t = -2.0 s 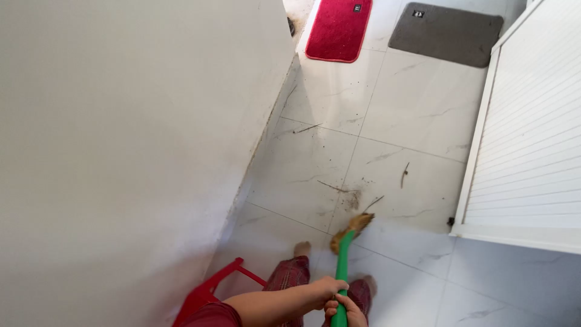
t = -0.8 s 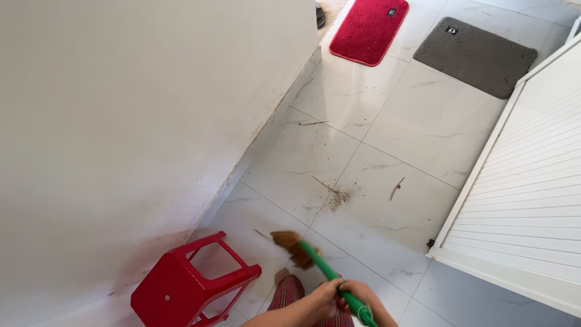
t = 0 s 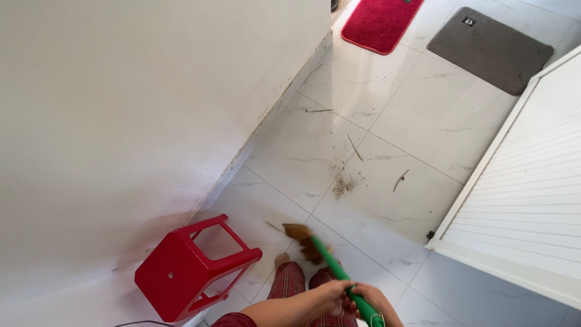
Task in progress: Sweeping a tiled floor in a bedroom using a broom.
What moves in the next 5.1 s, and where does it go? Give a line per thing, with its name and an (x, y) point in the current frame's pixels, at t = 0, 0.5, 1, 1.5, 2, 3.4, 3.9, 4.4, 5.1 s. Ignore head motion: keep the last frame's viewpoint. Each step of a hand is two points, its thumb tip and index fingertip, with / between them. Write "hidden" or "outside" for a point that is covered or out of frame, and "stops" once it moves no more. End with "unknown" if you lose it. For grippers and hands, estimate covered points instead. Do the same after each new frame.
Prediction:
green-handled straw broom: (330, 262) (324, 256) (336, 273) outside (383, 285) (427, 185) (436, 151) (426, 112) (453, 68)
left hand: (354, 279)/(354, 293) (351, 293)/(353, 305) (340, 313)/(338, 322) outside (366, 298)/(357, 307) (419, 213)/(417, 224) (433, 187)/(431, 189) (437, 144)/(434, 145) (457, 92)/(458, 95)
right hand: (351, 289)/(344, 290) (355, 308)/(353, 294) outside/(340, 316) outside (369, 306)/(361, 306) (417, 209)/(412, 209) (426, 191)/(421, 190) (441, 144)/(433, 144) (460, 91)/(455, 95)

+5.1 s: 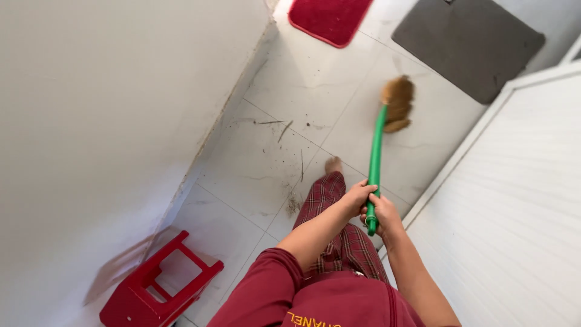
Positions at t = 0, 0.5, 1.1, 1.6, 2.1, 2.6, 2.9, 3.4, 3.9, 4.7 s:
green-handled straw broom: (376, 153) (350, 107) (309, 154) (308, 203) (323, 193) (313, 137) (311, 166) (250, 177) (199, 188) (257, 115)
pile of dirt and twigs: (292, 204) (292, 204) (292, 204) (292, 204) (292, 204) (234, 118) (281, 59) stops
left hand: (377, 183)/(380, 182) (363, 136)/(364, 136) (362, 150)/(357, 152) (338, 184)/(346, 182) (360, 172)/(369, 169) (347, 133)/(356, 128) (343, 155)/(347, 151) (281, 170)/(284, 166) (225, 184)/(231, 184) (287, 115)/(293, 115)
right hand: (375, 191)/(369, 195) (359, 142)/(357, 148) (367, 154)/(362, 157) (335, 190)/(338, 192) (364, 178)/(364, 178) (354, 145)/(349, 132) (352, 160)/(346, 153) (282, 183)/(279, 171) (213, 188)/(215, 188) (283, 115)/(280, 114)

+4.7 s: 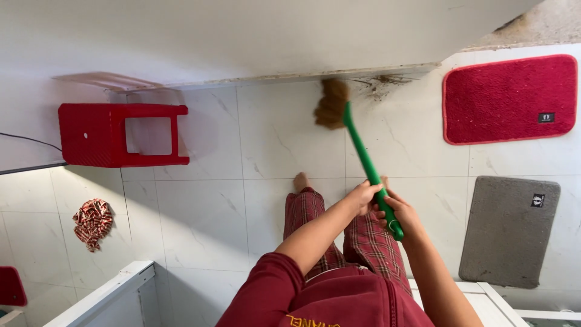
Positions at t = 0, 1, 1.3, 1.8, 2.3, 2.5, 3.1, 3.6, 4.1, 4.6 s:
green-handled straw broom: (363, 156) (446, 173) (415, 171) (424, 160) (454, 123) (458, 124) (476, 130) (557, 117) outside (559, 140)
pile of dirt and twigs: (381, 84) (381, 84) (381, 84) (381, 84) (381, 84) (381, 84) (467, 55) (531, 39) hidden hidden
left hand: (380, 181)/(381, 183) (472, 209)/(481, 218) (438, 192)/(447, 201) (448, 181)/(454, 189) (464, 148)/(469, 156) (463, 148)/(469, 158) (495, 160)/(502, 174) (574, 142)/outside outside outside
right hand: (387, 198)/(382, 186) (492, 229)/(486, 212) (460, 209)/(450, 196) (482, 192)/(467, 180) (489, 155)/(480, 144) (494, 152)/(482, 142) (522, 166)/(508, 157) outside outside outside

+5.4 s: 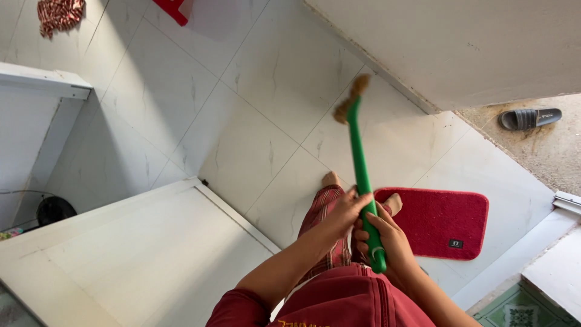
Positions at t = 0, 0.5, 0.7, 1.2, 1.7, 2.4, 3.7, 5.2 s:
green-handled straw broom: (361, 173) (417, 169) (467, 215) (401, 193) (270, 157) (134, 99) (7, 134) outside
left hand: (370, 194)/(372, 191) (423, 195)/(420, 198) (465, 223)/(461, 229) (425, 208)/(421, 205) (285, 157)/(292, 163) (161, 94)/(169, 92) (20, 112)/(26, 107) outside
right hand: (371, 215)/(367, 195) (427, 208)/(421, 208) (458, 237)/(454, 235) (430, 221)/(418, 217) (282, 170)/(280, 173) (159, 100)/(162, 96) outside outside

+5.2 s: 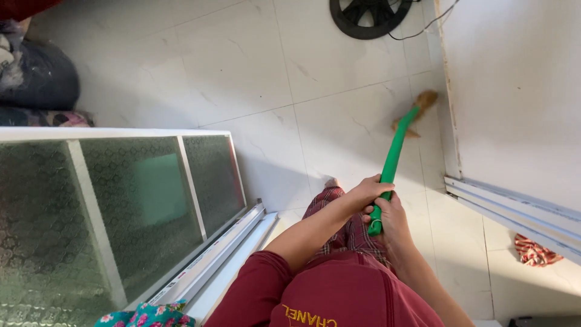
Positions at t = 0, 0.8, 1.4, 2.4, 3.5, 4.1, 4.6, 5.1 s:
green-handled straw broom: (392, 161) (417, 268) (393, 248) (272, 132) (228, 47) (212, 56) (153, 33) (154, 31)
left hand: (393, 185)/(391, 184) (412, 272)/(402, 275) (397, 258)/(388, 259) (289, 147)/(290, 149) (247, 78)/(255, 82) (235, 66)/(251, 69) (193, 51)/(202, 54) (182, 47)/(191, 55)
right hand: (375, 196)/(377, 186) (405, 281)/(400, 279) (399, 280)/(394, 278) (286, 160)/(281, 157) (234, 89)/(235, 81) (222, 63)/(223, 63) (164, 38)/(164, 37) (159, 37)/(166, 38)

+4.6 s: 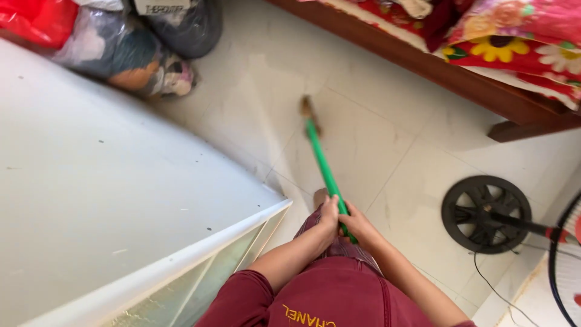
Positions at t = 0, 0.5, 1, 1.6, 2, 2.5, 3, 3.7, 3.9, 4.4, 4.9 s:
green-handled straw broom: (325, 169) (322, 150) (295, 133) (307, 79) (256, 111) (191, 75) (185, 50) outside (275, 21) (244, 1) outside
left hand: (337, 195)/(340, 196) (329, 174)/(329, 179) (315, 156)/(314, 156) (323, 105)/(325, 108) (282, 116)/(288, 119) (218, 87)/(223, 89) (205, 60)/(210, 68) (239, 17)/(238, 26) (286, 46)/(283, 49) (248, 28)/(251, 34) (228, 2)/(229, 6)
right hand: (338, 216)/(335, 200) (328, 184)/(329, 179) (317, 165)/(315, 155) (319, 112)/(320, 103) (284, 102)/(279, 104) (204, 71)/(203, 75) (194, 50)/(197, 54) (222, 8)/(227, 7) (253, 29)/(254, 30) (216, 11)/(224, 9) outside

